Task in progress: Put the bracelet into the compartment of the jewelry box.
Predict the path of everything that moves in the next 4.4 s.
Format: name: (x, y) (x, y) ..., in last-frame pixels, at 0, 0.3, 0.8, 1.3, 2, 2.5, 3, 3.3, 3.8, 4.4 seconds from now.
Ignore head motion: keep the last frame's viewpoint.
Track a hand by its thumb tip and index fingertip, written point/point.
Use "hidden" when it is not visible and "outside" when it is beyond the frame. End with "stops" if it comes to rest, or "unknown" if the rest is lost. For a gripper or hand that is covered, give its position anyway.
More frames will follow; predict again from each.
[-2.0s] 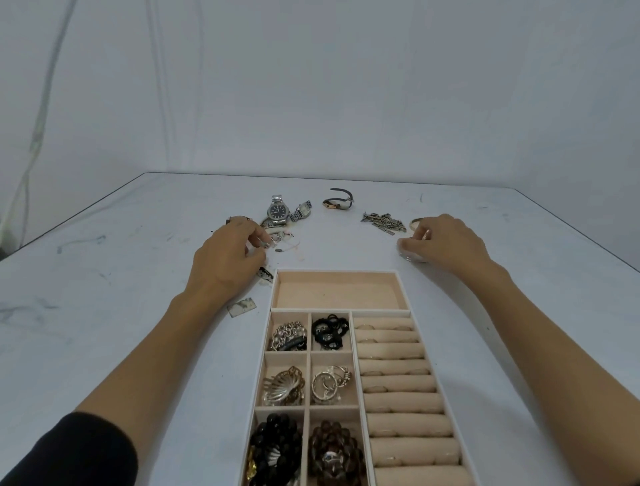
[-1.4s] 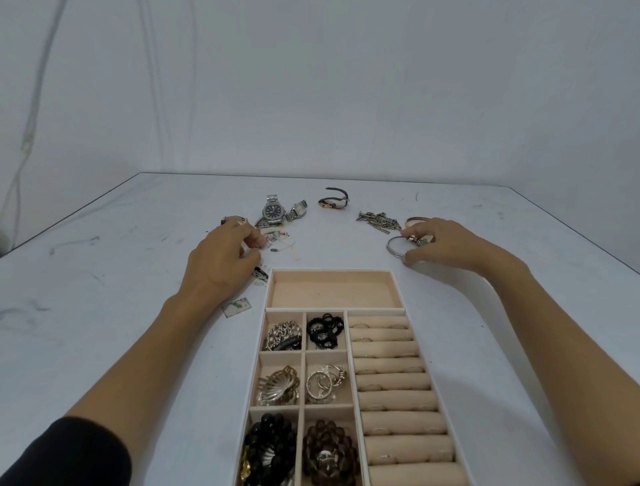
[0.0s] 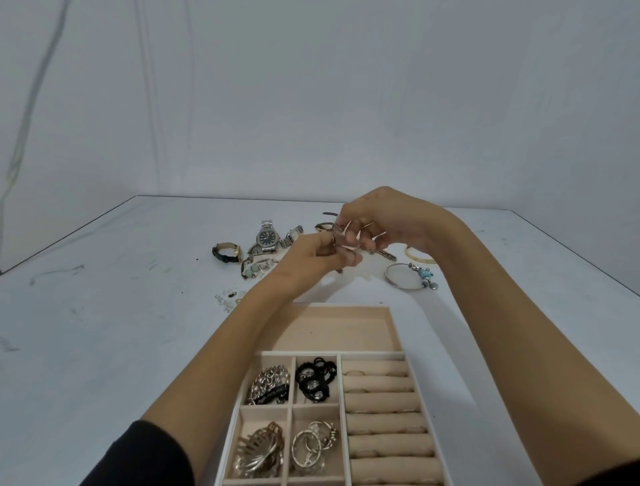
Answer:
silver link chain: (358, 238) (331, 245) (320, 234) (317, 244) (312, 259) (300, 251) (281, 228) (271, 233) (300, 255) (320, 266)
left hand: (348, 258)/(355, 249) (348, 241)/(358, 249) (341, 240)/(359, 247) (336, 236)/(357, 244) (285, 213)/(320, 220) (283, 209)/(311, 208) (244, 193)/(273, 183) (234, 195)/(261, 183) (277, 197)/(324, 223) (318, 212)/(354, 236)
right hand: (340, 224)/(339, 234) (319, 195)/(318, 207) (318, 153)/(310, 159) (307, 161)/(299, 169) (317, 229)/(319, 237) (316, 273)/(311, 269) (335, 281)/(341, 288) (353, 273)/(358, 277) (322, 244)/(332, 248) (313, 235)/(319, 231)

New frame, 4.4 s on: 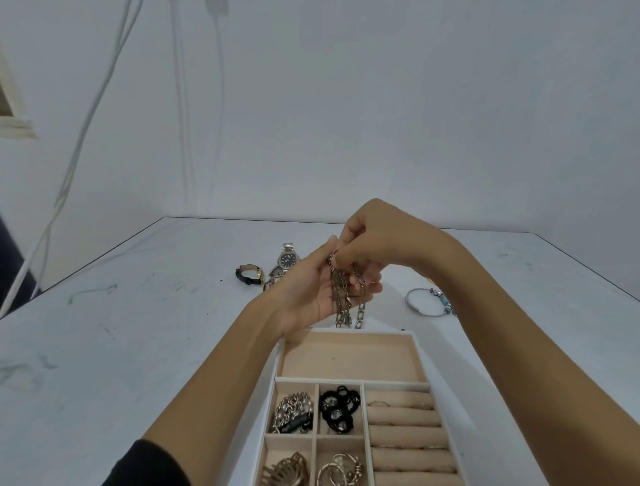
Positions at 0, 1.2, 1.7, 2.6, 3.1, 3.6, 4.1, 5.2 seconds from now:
silver link chain: (342, 292) (337, 291) (307, 264) (346, 299) (351, 378) (348, 379) (343, 379) (343, 382)
left hand: (340, 238)/(376, 263) (319, 225)/(322, 245) (271, 219)/(292, 233) (326, 281)/(335, 291) (326, 368)/(334, 366) (307, 366)/(325, 364) (302, 366)/(321, 370) (318, 388)/(323, 372)
right hand: (337, 262)/(342, 258) (347, 227)/(339, 245) (322, 254)/(313, 265) (373, 299)/(368, 289) (380, 375)/(373, 367) (405, 363)/(378, 372) (385, 364)/(363, 370) (380, 385)/(370, 376)

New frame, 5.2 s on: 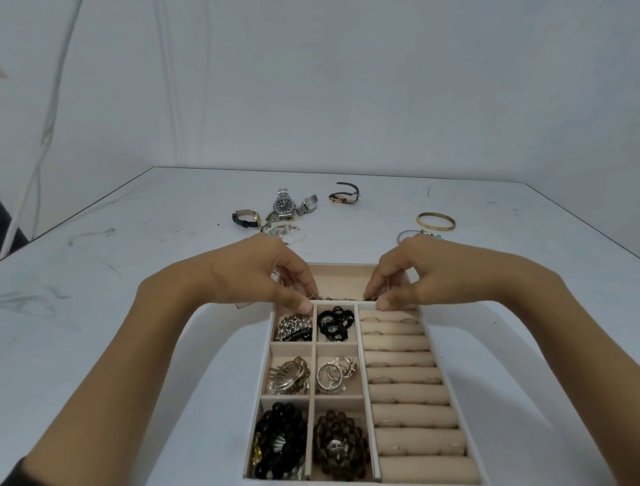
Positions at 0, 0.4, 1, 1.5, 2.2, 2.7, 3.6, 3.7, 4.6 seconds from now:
silver bangle with blue charms: (418, 235) (418, 235) (418, 235) (418, 235) (418, 235) (422, 245) (375, 242) (372, 257) (360, 277)
white jewelry box with beige lining: (354, 364) (355, 363) (352, 339) stops
left hand: (316, 310)/(321, 298) (316, 310)/(321, 297) (315, 293)/(320, 284) (316, 293)/(320, 277) (316, 281)/(324, 265) (269, 260)/(277, 240) (270, 277)/(269, 249) stops
right hand: (372, 306)/(363, 301) (373, 305)/(362, 300) (371, 289)/(362, 285) (371, 288)/(369, 289) (408, 229)/(391, 228) (412, 255)/(413, 231) (362, 251)/(369, 234) (357, 265)/(363, 245) (363, 278)/(364, 275)

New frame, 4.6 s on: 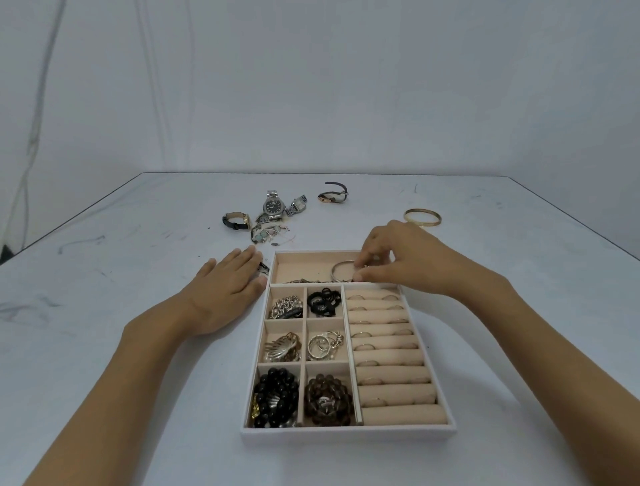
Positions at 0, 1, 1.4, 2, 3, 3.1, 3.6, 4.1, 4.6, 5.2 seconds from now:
silver bangle with blue charms: (347, 272) (360, 271) stops
gold bangle: (422, 216) (422, 216) (422, 216) (407, 219) (350, 266) (349, 267) (349, 268) (355, 267) (358, 268) (364, 271)
thin pink charm bracelet: (276, 234) (276, 234) (276, 234) (279, 237) (270, 220) (269, 219) (271, 223) (274, 225) (274, 227) (283, 220)
left hand: (260, 275)/(260, 248) (271, 238)/(275, 224) (272, 240)/(274, 224) (273, 236)/(278, 233) (255, 210)/(268, 208) (254, 209)/(267, 209) (262, 211)/(273, 209) (264, 214)/(275, 213) (266, 218)/(278, 216) (280, 213)/(291, 214)
right hand: (351, 273)/(352, 270) (417, 236)/(437, 230) (414, 230)/(429, 210) (409, 223)/(421, 229) (361, 276)/(370, 271) (362, 276)/(371, 273) (368, 269)/(364, 274) (378, 266)/(372, 275) (378, 276)/(371, 276) (402, 245)/(402, 225)

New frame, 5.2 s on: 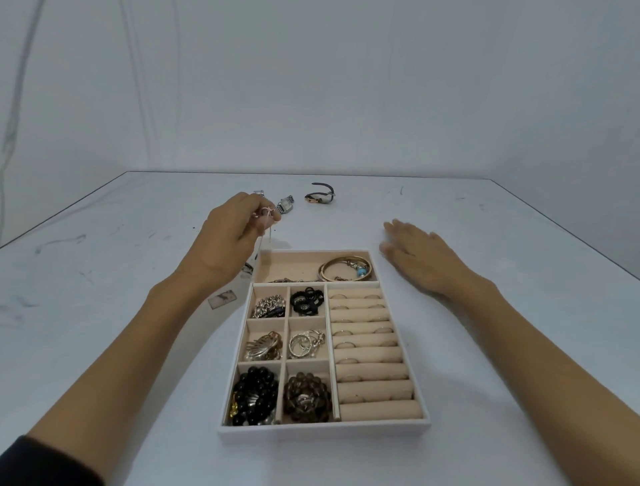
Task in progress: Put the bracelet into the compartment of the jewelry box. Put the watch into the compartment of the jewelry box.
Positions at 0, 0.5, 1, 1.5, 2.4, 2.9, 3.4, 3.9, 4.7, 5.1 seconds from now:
thin pink charm bracelet: (267, 219) (349, 233) (356, 262) (353, 267) (350, 272) stops
silver watch with dark dial: (262, 205) (262, 205) (262, 205) (262, 205) (262, 205) (259, 203) (257, 197) (278, 189) (294, 200) (298, 196)
small silver watch with pale dial: (286, 203) (286, 203) (286, 203) (286, 203) (286, 203) (286, 203) (286, 203) (286, 203) (284, 205) (279, 187)
left hand: (265, 212)/(276, 214) (351, 217)/(361, 223) (352, 263)/(357, 255) (344, 267)/(353, 266) (256, 199)/(246, 187) (264, 202)/(256, 178) (264, 211)/(264, 192) (287, 177)/(293, 182) (288, 207)/(285, 205) (282, 187)/(281, 192)
right hand: (387, 245)/(387, 225) (385, 246)/(388, 227) (384, 245)/(387, 226) (386, 246)/(388, 227) (367, 221)/(377, 223) (291, 205)/(271, 194) (266, 214)/(270, 213) (285, 187)/(283, 188) (299, 200)/(297, 200) (304, 195)/(301, 197)

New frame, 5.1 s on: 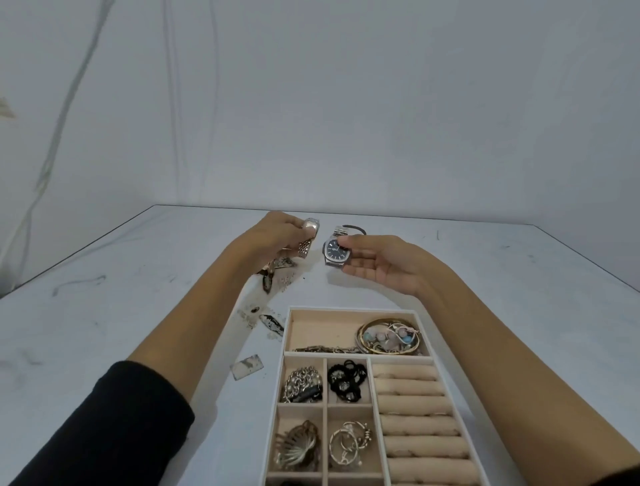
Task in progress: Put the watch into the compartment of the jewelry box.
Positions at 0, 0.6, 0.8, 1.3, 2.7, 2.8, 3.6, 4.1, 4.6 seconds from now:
silver watch with dark dial: (337, 251) (351, 330) (349, 329) (347, 334) (343, 329) (343, 331) (347, 335) (353, 336) (353, 336)
small silver watch with pale dial: (309, 231) (311, 304) (309, 318) (298, 306) (300, 332) (300, 334) (300, 333) (300, 333) (302, 328)
left hand: (314, 232)/(312, 238) (322, 302)/(311, 298) (323, 316)/(312, 311) (305, 297)/(301, 298) (310, 325)/(322, 315) (315, 330)/(323, 319) (310, 339)/(321, 321) (314, 334)/(326, 314) (343, 341)/(343, 328)
right hand: (339, 244)/(334, 244) (346, 319)/(350, 293) (345, 316)/(347, 296) (344, 321)/(346, 304) (341, 318)/(343, 307) (340, 320)/(343, 309) (331, 333)/(326, 312) (380, 277)/(363, 269) (390, 339)/(388, 329)

